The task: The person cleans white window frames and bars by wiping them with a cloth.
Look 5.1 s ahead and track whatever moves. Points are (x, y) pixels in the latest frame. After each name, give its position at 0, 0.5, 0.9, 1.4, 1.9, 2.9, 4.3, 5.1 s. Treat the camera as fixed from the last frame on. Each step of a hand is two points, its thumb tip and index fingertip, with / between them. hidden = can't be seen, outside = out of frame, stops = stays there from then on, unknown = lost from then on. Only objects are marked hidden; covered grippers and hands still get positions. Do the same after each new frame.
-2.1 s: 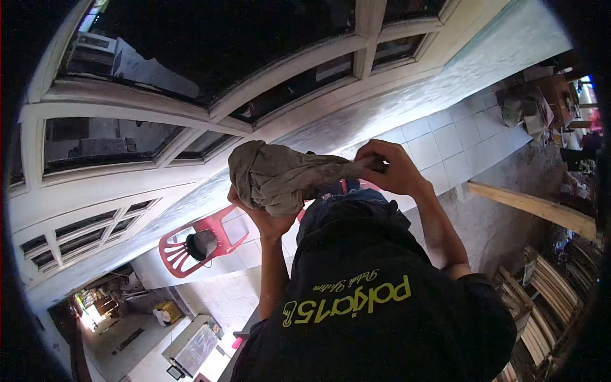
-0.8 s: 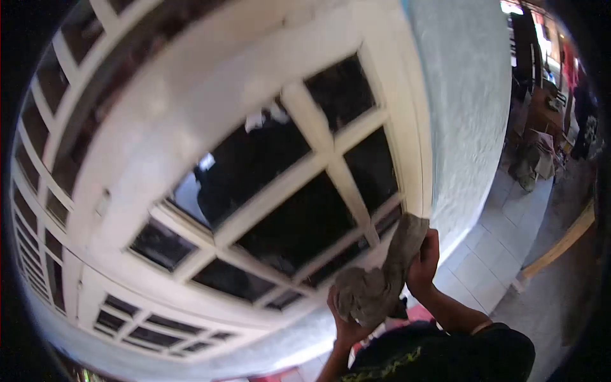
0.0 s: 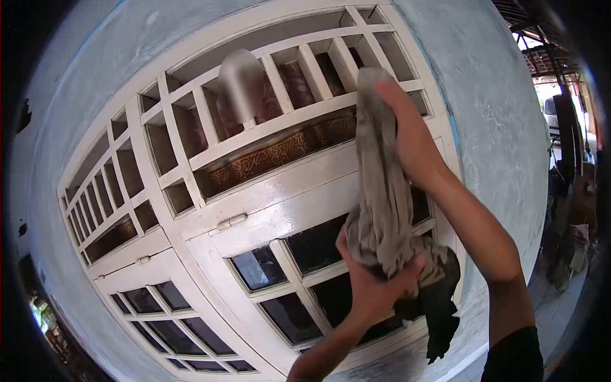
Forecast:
gray and black cloth: (391, 224) (363, 157) (371, 158) (386, 187) (444, 237) (401, 211) (368, 206) (363, 198)
left hand: (424, 257)/(358, 220) (380, 162)/(353, 153) (393, 168)/(365, 153) (413, 207)/(384, 185) (445, 287)/(413, 253) (422, 238)/(404, 214) (377, 221)/(365, 198) (382, 226)/(368, 200)
right hand: (387, 104)/(374, 83) (297, 30)/(307, 45) (300, 27)/(300, 62) (324, 73)/(324, 74) (448, 144)/(444, 129) (323, 75)/(346, 43) (329, 93)/(319, 49) (332, 98)/(315, 48)

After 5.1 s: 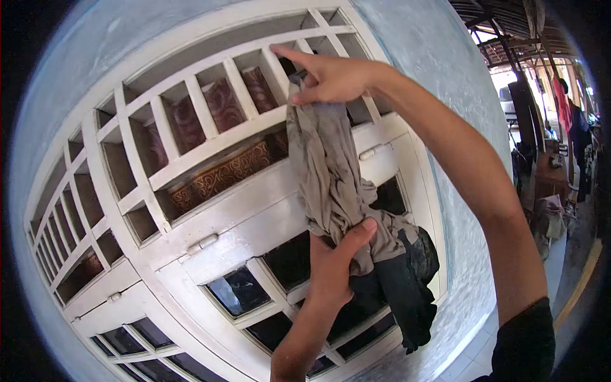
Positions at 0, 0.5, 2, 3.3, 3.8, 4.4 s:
gray and black cloth: (344, 201) (375, 221) (385, 183) (379, 235) (352, 228) (269, 306)
left hand: (371, 225)/(348, 202) (401, 247)/(362, 217) (412, 203)/(381, 179) (403, 266)/(365, 240) (383, 250)/(345, 230) (322, 352)/(274, 328)
right hand: (299, 99)/(281, 49) (358, 105)/(351, 56) (328, 63)/(326, 46) (410, 124)/(402, 89) (319, 129)/(329, 72) (294, 193)/(293, 118)

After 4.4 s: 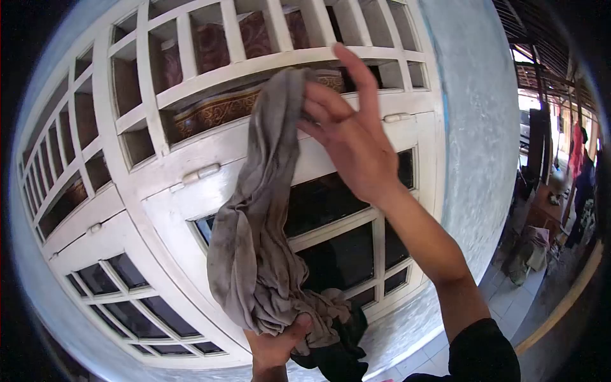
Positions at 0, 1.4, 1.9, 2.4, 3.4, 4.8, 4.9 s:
gray and black cloth: (267, 253) (355, 239) (326, 259) (362, 239) (253, 114) (290, 132) (281, 124)
left hand: (310, 315)/(261, 281) (344, 281)/(261, 257) (309, 262)/(204, 242) (345, 273)/(258, 240) (284, 103)/(222, 79) (329, 142)/(254, 86) (325, 127)/(247, 76)
right hand: (325, 129)/(340, 54) (426, 190)/(406, 174) (404, 273)/(394, 244) (424, 169)/(419, 152) (228, 6)/(218, 25) (213, 33)/(226, 41) (209, 23)/(213, 35)

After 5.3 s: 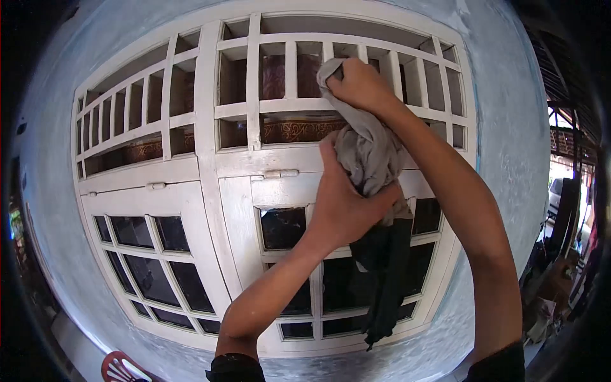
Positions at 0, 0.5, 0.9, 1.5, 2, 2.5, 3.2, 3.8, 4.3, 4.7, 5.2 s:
gray and black cloth: (372, 167) (383, 164) (387, 187) (416, 210) (382, 185) (343, 160) (361, 176) (370, 185) (410, 169) (393, 215) (358, 235)
left hand: (395, 184)/(351, 132) (399, 182)/(350, 129) (405, 214)/(365, 158) (422, 239)/(403, 181) (407, 171)/(372, 142) (369, 147)/(340, 122) (392, 190)/(356, 144) (390, 204)/(357, 159) (426, 189)/(382, 140) (412, 242)/(374, 197) (385, 276)/(343, 232)
right hand: (327, 78)/(340, 77) (329, 99)/(339, 89) (358, 90)/(364, 77) (411, 112)/(409, 101) (354, 66)/(346, 65) (326, 52)/(319, 60) (324, 83)/(324, 85) (336, 87)/(344, 83) (347, 78)/(344, 68) (385, 126)/(380, 117) (338, 149)/(331, 138)

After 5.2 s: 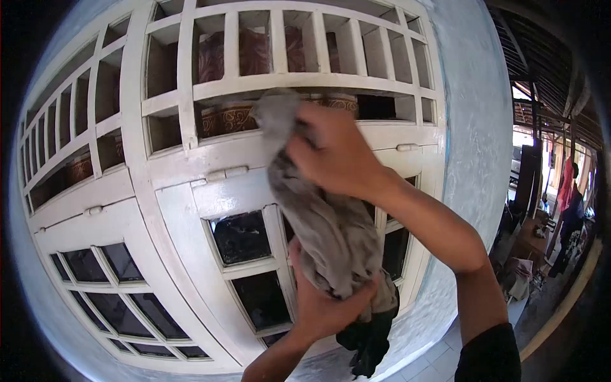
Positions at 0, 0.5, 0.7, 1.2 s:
gray and black cloth: (334, 239) (399, 154) (411, 157) (401, 234)
left hand: (373, 281)/(312, 235) (423, 171)/(379, 138) (432, 175)/(394, 139) (414, 284)/(380, 223)
right hand: (296, 134)/(285, 121) (323, 34)/outside (332, 54)/(314, 49) (407, 132)/(399, 109)

